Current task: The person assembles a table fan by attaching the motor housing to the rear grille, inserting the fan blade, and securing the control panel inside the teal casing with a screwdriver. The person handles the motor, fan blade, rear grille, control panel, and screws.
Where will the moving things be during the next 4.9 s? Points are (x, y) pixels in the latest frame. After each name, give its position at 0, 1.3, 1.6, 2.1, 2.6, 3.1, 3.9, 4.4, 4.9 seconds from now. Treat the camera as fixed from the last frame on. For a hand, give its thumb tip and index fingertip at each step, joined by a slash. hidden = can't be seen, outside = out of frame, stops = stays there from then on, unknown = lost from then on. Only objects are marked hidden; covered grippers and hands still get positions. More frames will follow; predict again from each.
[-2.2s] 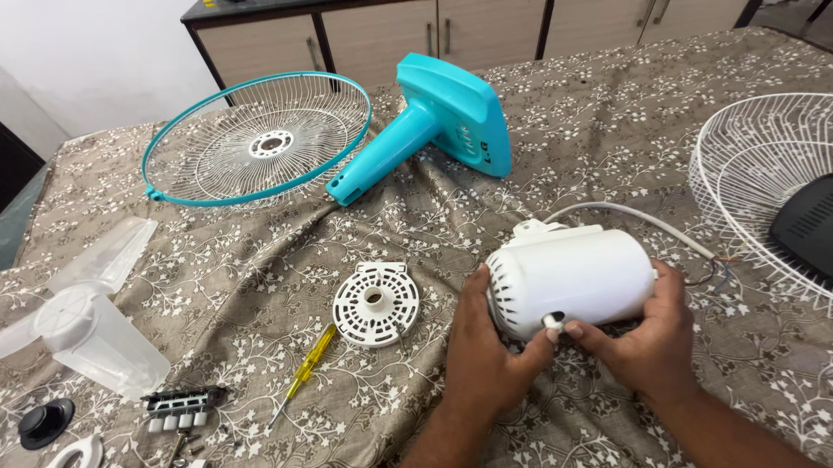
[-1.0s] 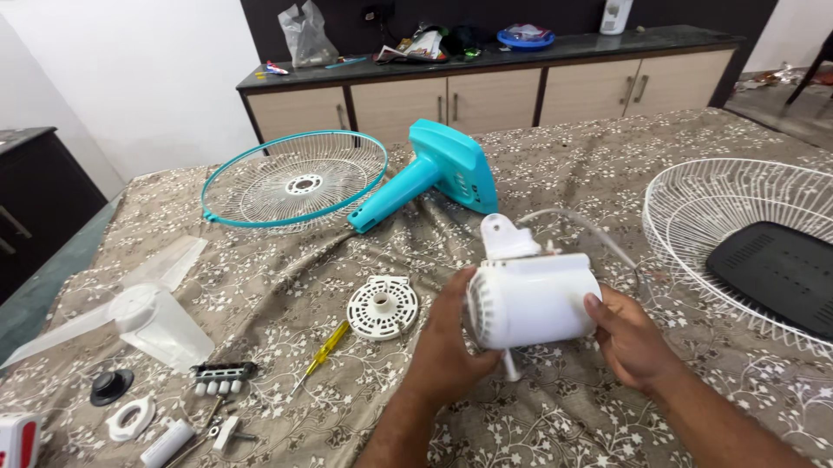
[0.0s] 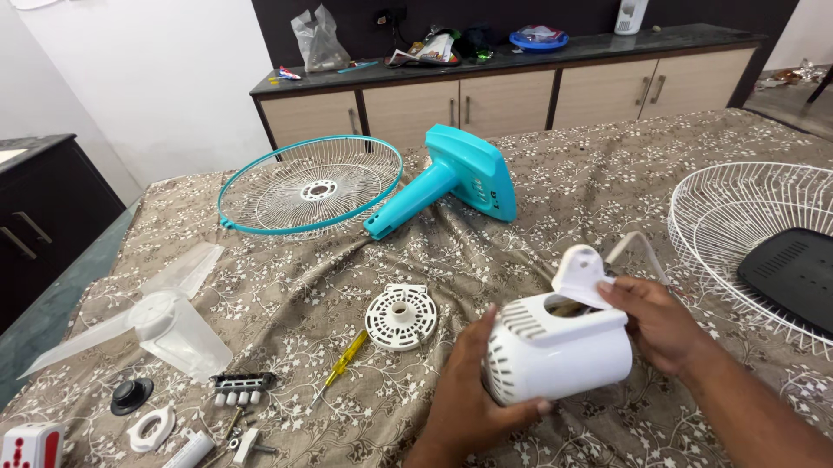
white fan motor housing with cord: (557, 346) (520, 303) (506, 294) (480, 281) (478, 276) (479, 277) (487, 280) (479, 285) (481, 294)
left hand: (547, 408)/(489, 305) (476, 331)/(452, 307) (522, 357)/(462, 299) (524, 382)/(459, 300) (469, 346)/(451, 345) (482, 354)/(475, 371) (500, 367)/(490, 375) (525, 363)/(510, 379) (425, 270)/(412, 259)
right hand: (605, 287)/(589, 293) (591, 334)/(577, 335) (545, 371)/(521, 358) (521, 364)/(512, 345) (524, 344)/(543, 291) (523, 336)/(544, 296) (588, 280)/(599, 290) (565, 291)/(577, 285) (586, 283)/(573, 303)

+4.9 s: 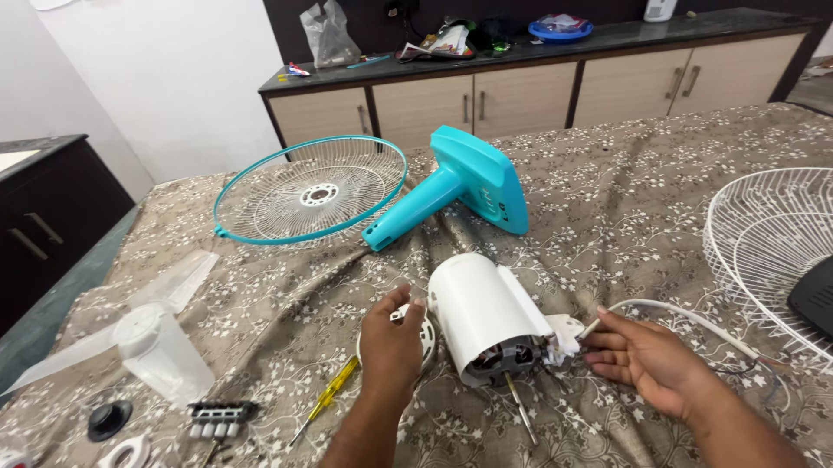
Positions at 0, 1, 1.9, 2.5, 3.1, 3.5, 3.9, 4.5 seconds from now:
white fan motor housing with cord: (487, 317) (487, 316) (502, 318) (497, 318) (499, 317) (501, 313) (501, 304) (504, 299)
left hand: (421, 296)/(408, 281) (425, 301)/(426, 304) (444, 311)/(438, 302) (437, 305)/(435, 310) (441, 305)/(434, 301) (483, 334)/(441, 269) (507, 382)/(474, 277) (501, 363)/(455, 265)
right hand: (606, 311)/(590, 332) (581, 316)/(585, 305) (589, 309)/(587, 306) (590, 307)/(587, 303) (589, 308)/(588, 300) (582, 304)/(600, 300) (571, 384)/(578, 394) (523, 409)/(519, 406)

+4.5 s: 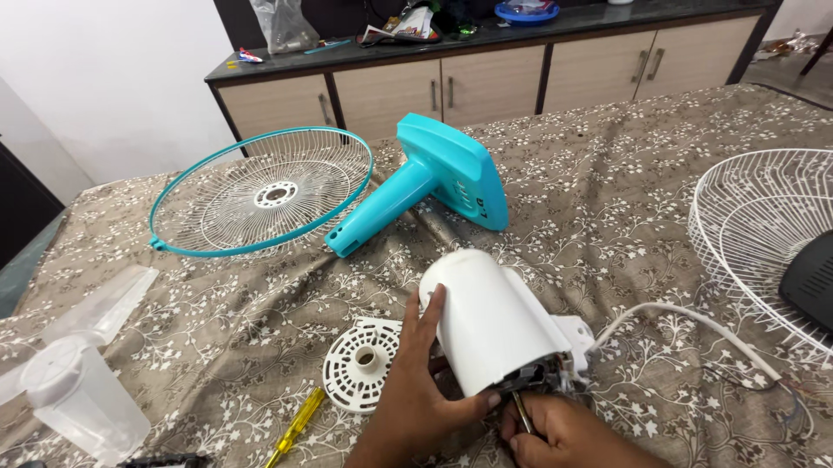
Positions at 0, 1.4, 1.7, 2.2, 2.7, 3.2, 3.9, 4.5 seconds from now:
left hand: (494, 405)/(435, 286) (489, 369)/(448, 312) (484, 367)/(450, 314) (475, 375)/(441, 315) (477, 384)/(436, 336) (425, 320)/(409, 288) (420, 290)/(414, 326) (421, 314)/(417, 308)
right hand: (519, 445)/(513, 440) (492, 399)/(500, 397) (498, 417)/(504, 411) (589, 329)/(581, 317) (574, 339)/(570, 302) (600, 329)/(605, 311) (587, 333)/(580, 307) (588, 334)/(583, 306)

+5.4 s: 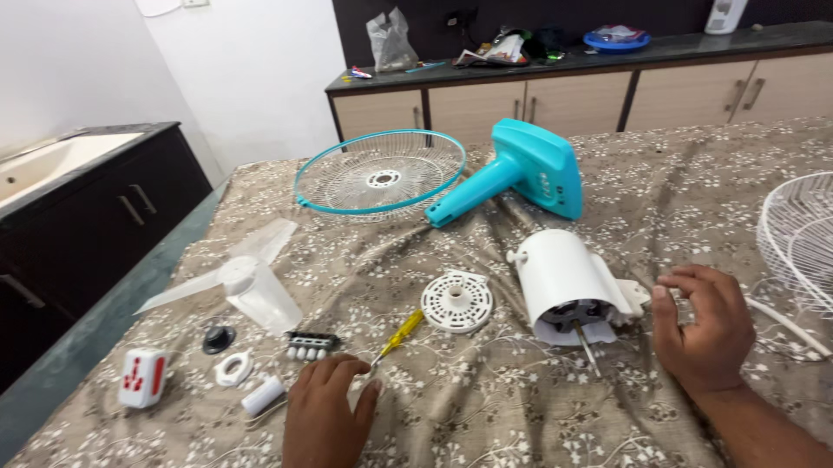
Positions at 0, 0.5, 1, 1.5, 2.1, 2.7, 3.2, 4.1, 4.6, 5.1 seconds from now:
round white slotted motor cover: (457, 300) (457, 300) (451, 295) (442, 339) (582, 399) (615, 397) (621, 402) (595, 378) (624, 383) (617, 368)
left hand: (375, 384)/(364, 365) (341, 399)/(331, 384) (338, 400)/(330, 392) (340, 398)/(325, 388) (430, 405)/(422, 383) (585, 405)/(589, 386) (548, 386)/(580, 404) (556, 361)/(569, 386) (549, 348)/(558, 376) (597, 392)/(577, 351)
right hand: (655, 288)/(662, 284) (461, 379)/(453, 331) (443, 335)/(460, 279) (425, 392)/(454, 322) (534, 440)/(625, 331) (622, 427)/(660, 350) (663, 423)/(648, 412) (649, 377)/(621, 317) (645, 387)/(636, 368) (636, 374)/(630, 349)

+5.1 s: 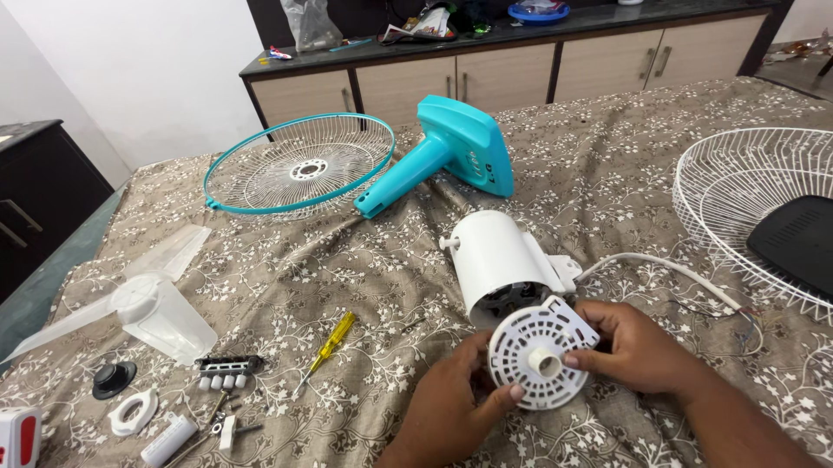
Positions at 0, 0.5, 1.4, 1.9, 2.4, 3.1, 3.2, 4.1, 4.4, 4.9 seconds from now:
white fan motor housing with cord: (501, 265) (501, 265) (497, 263) (498, 266) (495, 267) (442, 248) (446, 252) (462, 256) (455, 262) (448, 266)
round white slotted motor cover: (541, 356) (536, 354) (535, 347) (520, 321) (516, 320) (452, 274) (455, 280) (477, 288) (465, 297) (461, 305)
left hand: (520, 391)/(501, 346) (499, 387)/(493, 341) (505, 375)/(502, 340) (499, 337)/(446, 288) (496, 340)/(446, 285) (424, 289)/(436, 309) (429, 291)/(435, 310) (451, 306)/(435, 288) (446, 302)/(423, 296) (448, 311)/(413, 258)
right hand: (561, 358)/(555, 332) (554, 362)/(552, 345) (551, 355)/(541, 324) (538, 336)/(562, 306) (534, 340)/(549, 275) (463, 286)/(494, 227) (467, 292)/(489, 237) (498, 273)/(510, 235) (481, 283)/(486, 247) (470, 298)/(471, 242)

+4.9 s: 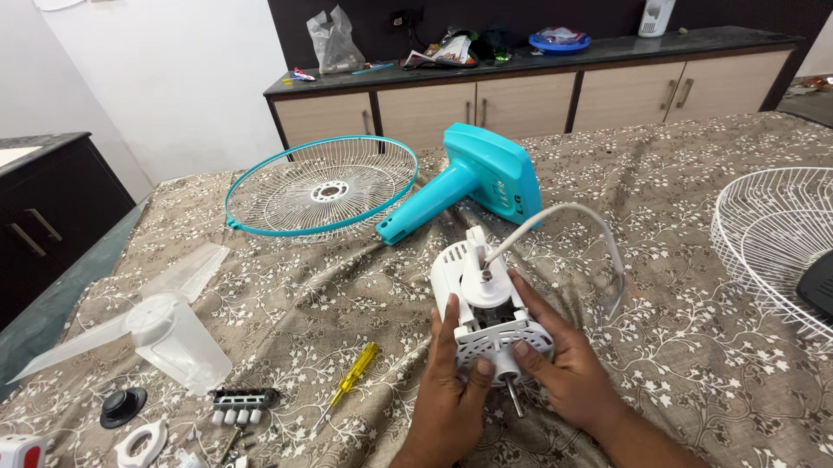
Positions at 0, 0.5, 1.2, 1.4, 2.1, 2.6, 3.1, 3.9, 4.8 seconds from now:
white fan motor housing with cord: (480, 300) (475, 300) (476, 299) (475, 300) (474, 298) (475, 299) (479, 298) (491, 324) (505, 325)
left hand: (488, 356)/(450, 296) (485, 349)/(445, 294) (478, 338)/(457, 303) (480, 339)/(457, 304) (476, 336)/(461, 309) (475, 332)/(460, 312) (481, 327)/(448, 285) (498, 379)/(443, 284) (486, 358)/(456, 293)
right hand: (513, 342)/(512, 280) (511, 332)/(501, 288) (500, 338)/(504, 290) (502, 337)/(502, 278) (498, 327)/(502, 290) (495, 326)/(503, 294) (497, 330)/(510, 273) (536, 307)/(516, 306) (539, 348)/(507, 289)

